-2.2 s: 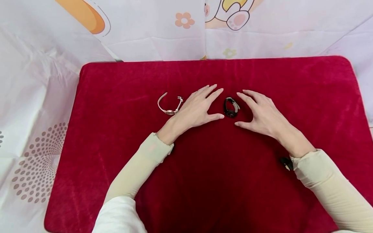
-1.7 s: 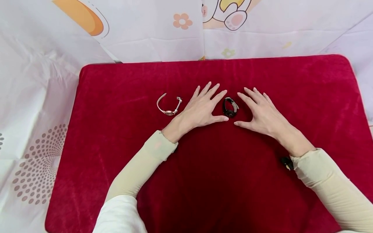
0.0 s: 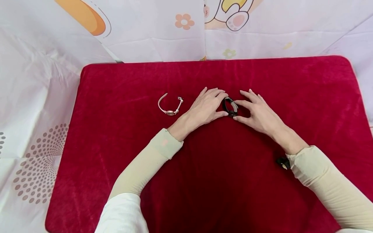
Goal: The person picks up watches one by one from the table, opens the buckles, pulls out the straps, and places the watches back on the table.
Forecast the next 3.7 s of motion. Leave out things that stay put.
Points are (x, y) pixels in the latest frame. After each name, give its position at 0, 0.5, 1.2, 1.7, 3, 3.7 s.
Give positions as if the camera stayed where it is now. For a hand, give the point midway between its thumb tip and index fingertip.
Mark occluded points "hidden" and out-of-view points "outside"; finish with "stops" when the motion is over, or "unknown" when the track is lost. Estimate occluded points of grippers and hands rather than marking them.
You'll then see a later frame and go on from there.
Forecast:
right hand: (235, 110) (236, 108) (238, 106) (239, 104) (234, 111) (228, 112)

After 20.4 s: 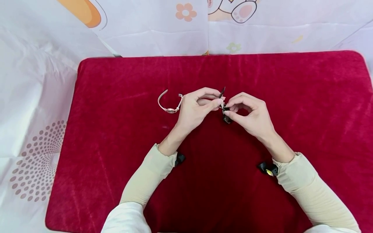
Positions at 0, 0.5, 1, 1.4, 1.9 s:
left hand: (221, 97) (222, 98) (225, 104) stops
right hand: (227, 110) (228, 108) (230, 106) (230, 105) (233, 101)

